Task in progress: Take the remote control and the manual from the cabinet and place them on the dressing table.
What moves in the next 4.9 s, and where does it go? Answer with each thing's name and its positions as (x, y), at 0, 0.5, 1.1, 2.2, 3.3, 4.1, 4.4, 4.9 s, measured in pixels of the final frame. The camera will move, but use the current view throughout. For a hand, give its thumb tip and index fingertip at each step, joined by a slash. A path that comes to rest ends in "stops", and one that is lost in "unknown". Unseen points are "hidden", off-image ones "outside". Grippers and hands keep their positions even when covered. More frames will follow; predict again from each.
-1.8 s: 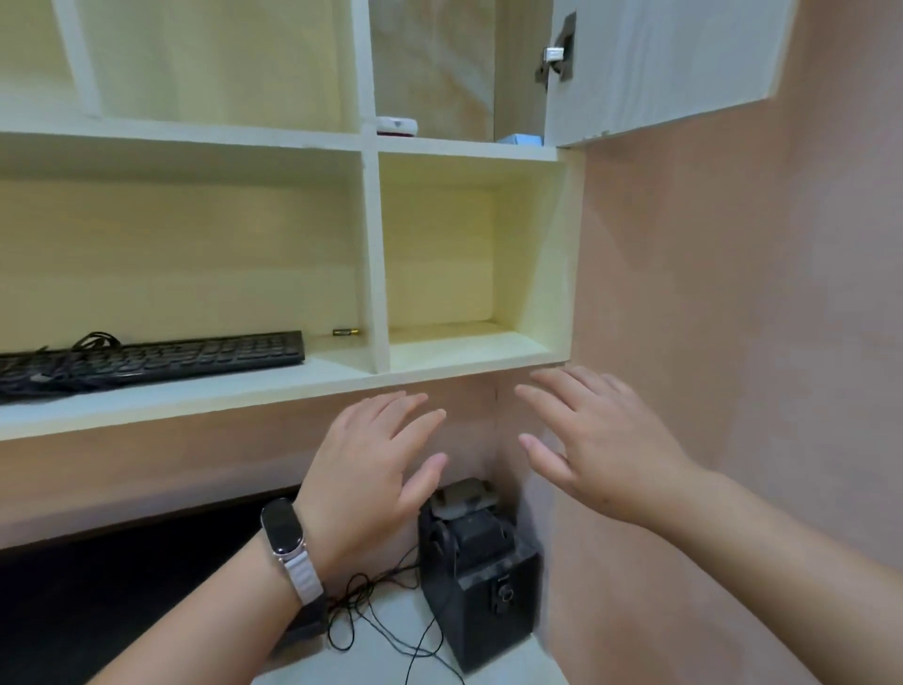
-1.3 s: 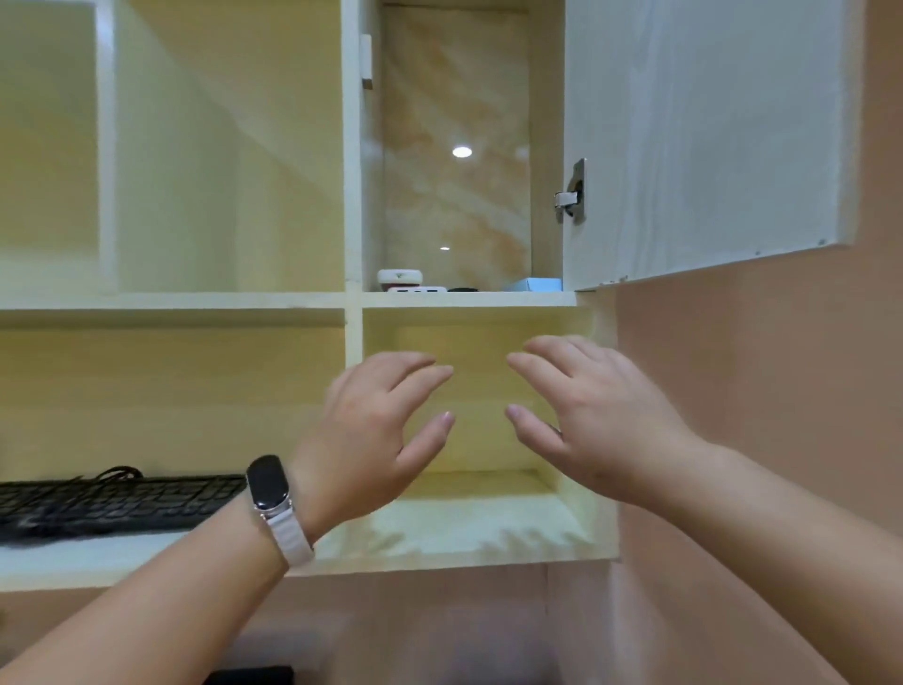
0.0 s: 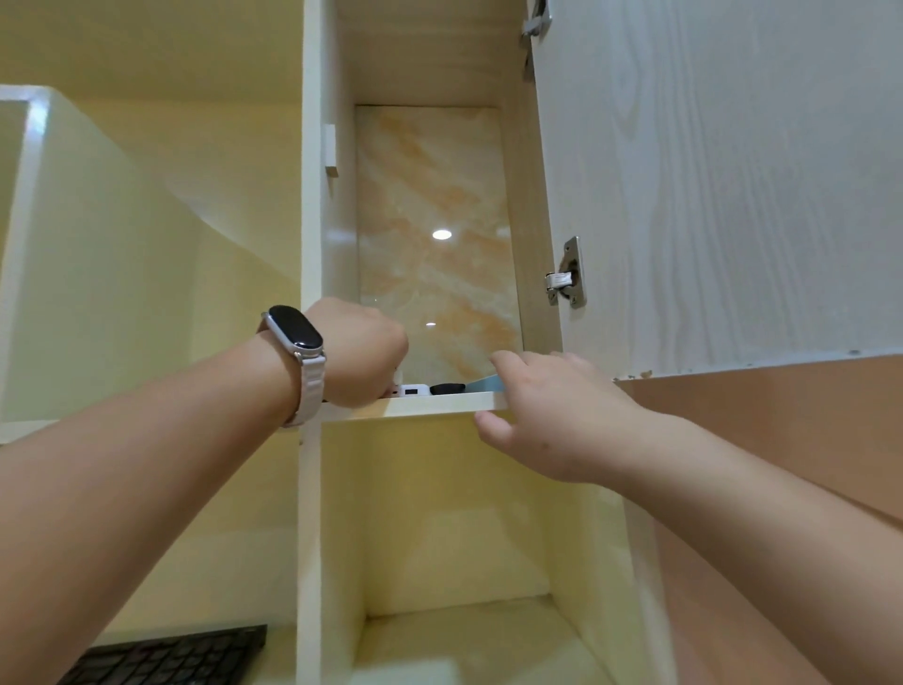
white remote with orange keypad: hidden (415, 360) (403, 381) (326, 409) outside hidden hidden hidden
light blue box-shaped manual: (487, 384) (491, 381) (491, 381) (543, 401) outside hidden hidden hidden
left hand: (389, 360)/(363, 363) (412, 367)/(388, 369) (410, 408)/(406, 370) (307, 456)/(312, 432) outside unknown
right hand: (473, 403)/(502, 388) (462, 383)/(493, 381) (464, 387)/(474, 352) (543, 470)/(561, 425) outside unknown

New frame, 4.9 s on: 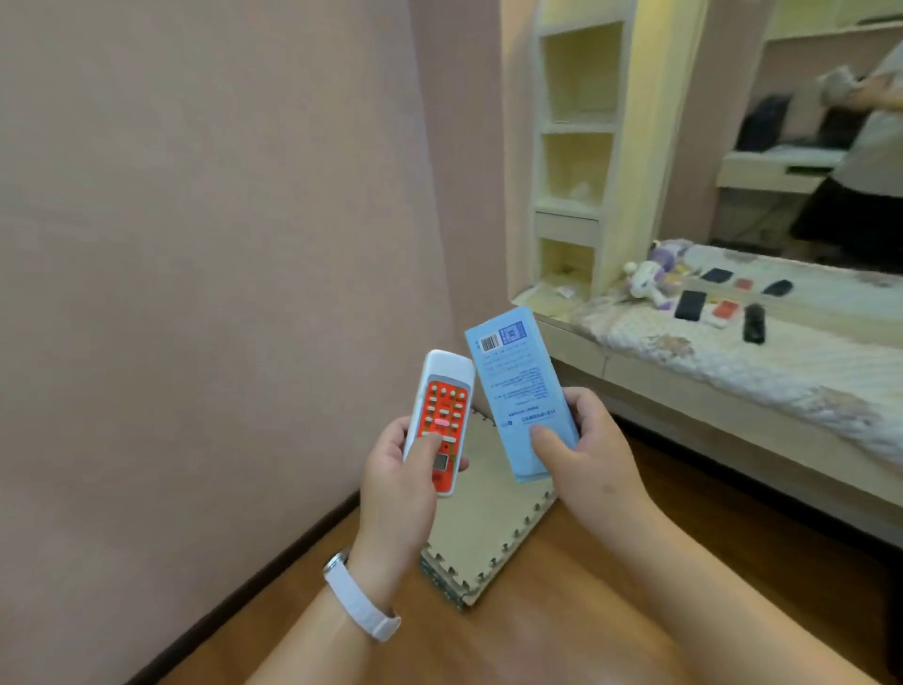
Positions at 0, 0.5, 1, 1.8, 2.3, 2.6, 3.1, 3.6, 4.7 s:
white remote with orange keypad: (442, 421) (615, 356) (637, 295) (786, 255) (859, 243) (850, 260) (827, 298) (825, 317) (850, 300)
light blue box-shaped manual: (521, 394) (698, 350) (707, 291) (858, 266) outside outside (873, 308) (857, 329) (885, 310)
left hand: (434, 433)/(445, 426) (603, 365)/(614, 363) (629, 297)/(637, 295) (776, 260)/(786, 260) (846, 249)/(861, 244) (839, 264)/(849, 264) (820, 304)/(825, 306) (817, 325)/(819, 329) (791, 327)/(764, 331)
right hand: (534, 429)/(537, 409) (701, 386)/(710, 369) (711, 318)/(720, 302) (856, 295)/(865, 283) outside outside (877, 326)/(882, 325) (859, 346)/(860, 350) (823, 332)/(806, 331)

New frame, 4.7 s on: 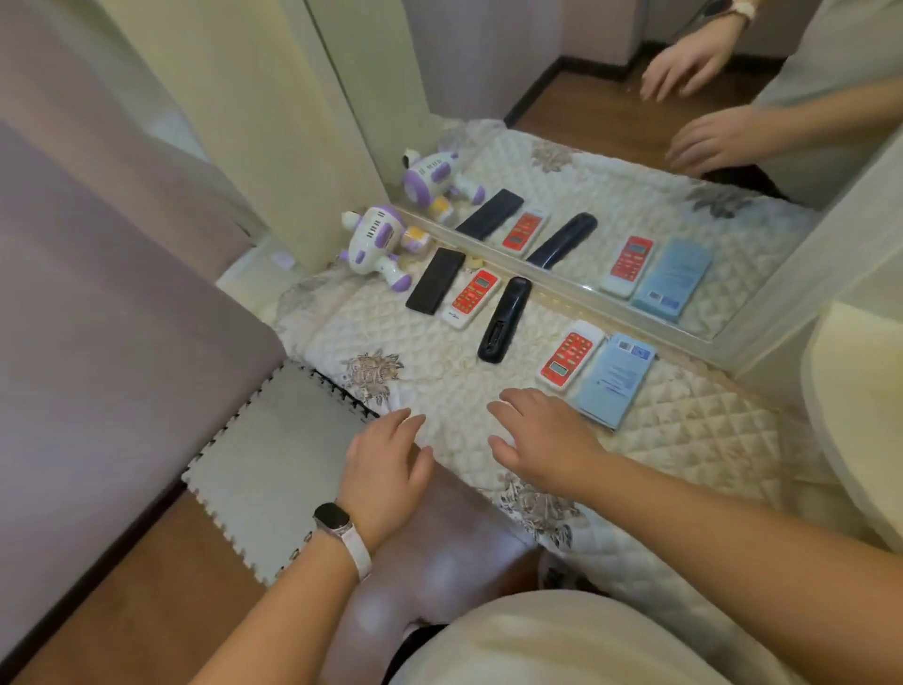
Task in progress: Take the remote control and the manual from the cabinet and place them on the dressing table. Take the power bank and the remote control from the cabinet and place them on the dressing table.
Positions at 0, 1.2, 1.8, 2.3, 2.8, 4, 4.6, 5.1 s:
left hand: (426, 448)/(420, 423) outside outside outside outside unknown
right hand: (493, 438)/(495, 411) outside outside outside outside unknown

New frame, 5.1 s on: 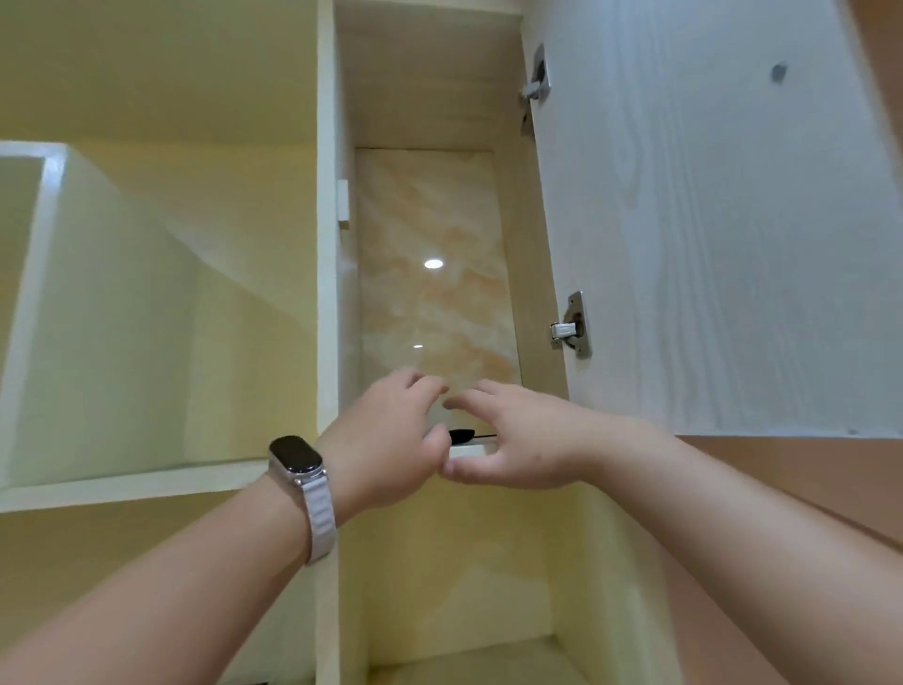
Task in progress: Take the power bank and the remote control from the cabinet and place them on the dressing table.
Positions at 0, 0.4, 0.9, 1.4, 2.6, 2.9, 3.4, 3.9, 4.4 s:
white power bank: (416, 442) (425, 442) (438, 442) (426, 458) outside outside hidden hidden hidden
slim black remote: (461, 435) (467, 432) (486, 438) (538, 437) outside outside hidden hidden hidden
left hand: (443, 418)/(451, 381) (460, 426)/(432, 458) (458, 467)/(439, 443) (423, 468)/(399, 461) outside outside unknown
right hand: (439, 468)/(441, 399) (428, 470)/(448, 455) (481, 454)/(478, 434) (554, 471)/(561, 449) outside outside unknown

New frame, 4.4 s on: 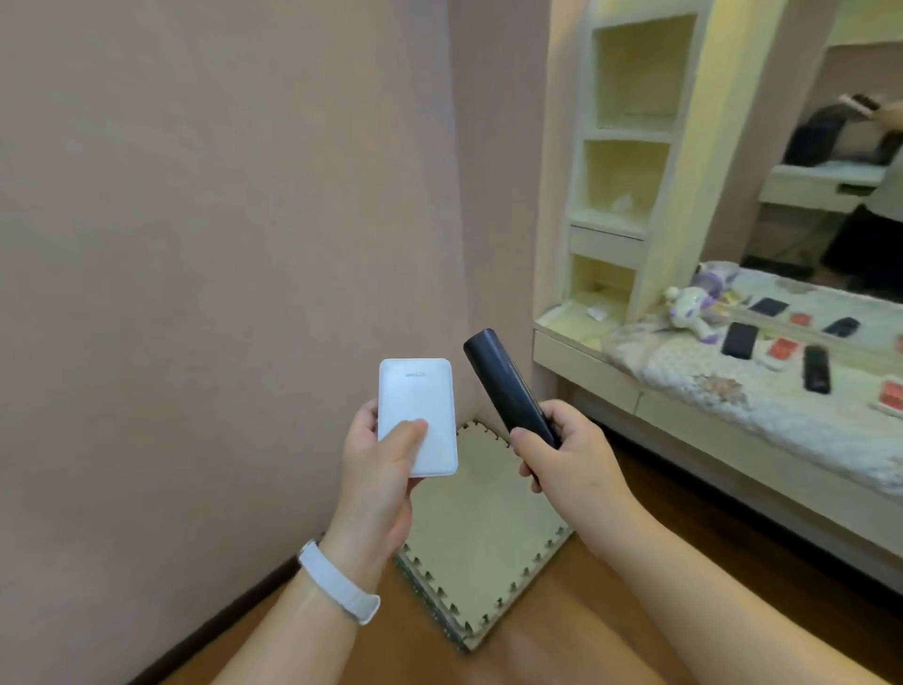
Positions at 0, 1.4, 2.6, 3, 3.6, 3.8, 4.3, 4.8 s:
white power bank: (418, 415) (758, 351) (812, 382) (796, 391) (799, 386) (818, 377) stops
slim black remote: (511, 394) (874, 336) outside (874, 375) (876, 379) (898, 380) stops
left hand: (421, 426)/(410, 398) (757, 355)/(761, 337) (812, 380)/(803, 373) (795, 392)/(790, 382) (792, 383)/(782, 374) (806, 369)/(799, 365) (850, 365)/(830, 361) (801, 385)/(773, 374)
right hand: (513, 433)/(514, 429) (859, 394)/(861, 392) (883, 408)/(883, 412) (855, 412)/(858, 417) (865, 413)/(874, 427) (881, 399)/(882, 410) (886, 373)/(872, 375) (830, 374)/(809, 369)

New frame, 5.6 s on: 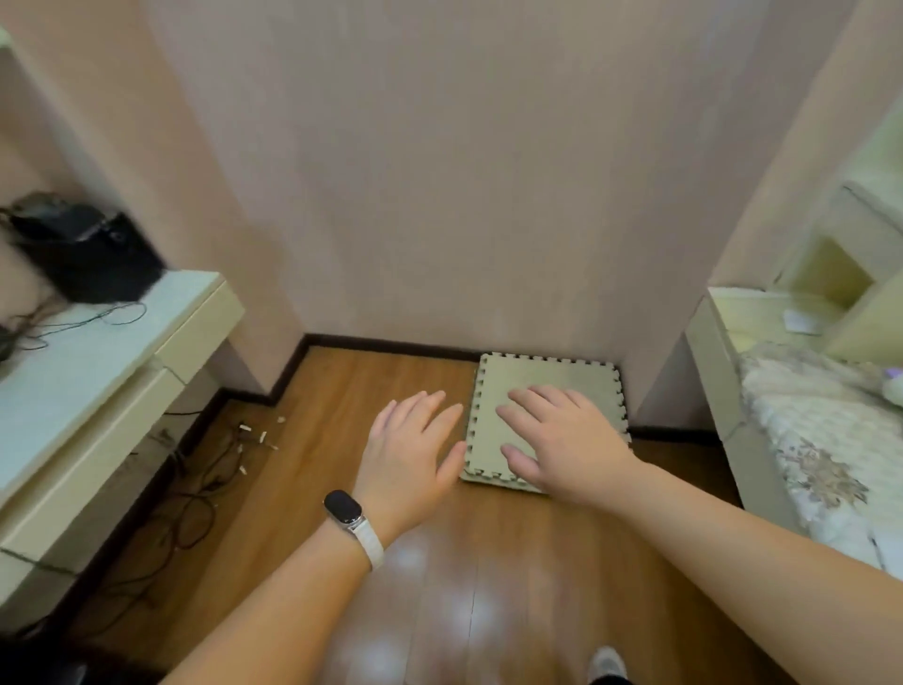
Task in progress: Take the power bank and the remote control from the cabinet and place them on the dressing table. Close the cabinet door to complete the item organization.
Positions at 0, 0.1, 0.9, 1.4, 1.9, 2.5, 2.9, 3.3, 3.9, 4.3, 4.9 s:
left hand: (457, 444)/(455, 412) (426, 437)/(422, 406) (357, 272)/(340, 259) (267, 249)/(248, 235) (126, 203)/(109, 189) (34, 117)/(13, 98) (8, 48)/outside outside outside outside outside
right hand: (509, 447)/(511, 416) (476, 435)/(479, 405) (389, 254)/(378, 241) (309, 223)/(297, 214) (164, 172)/(161, 164) (83, 95)/(81, 85) (45, 24)/(35, 11) outside outside outside outside

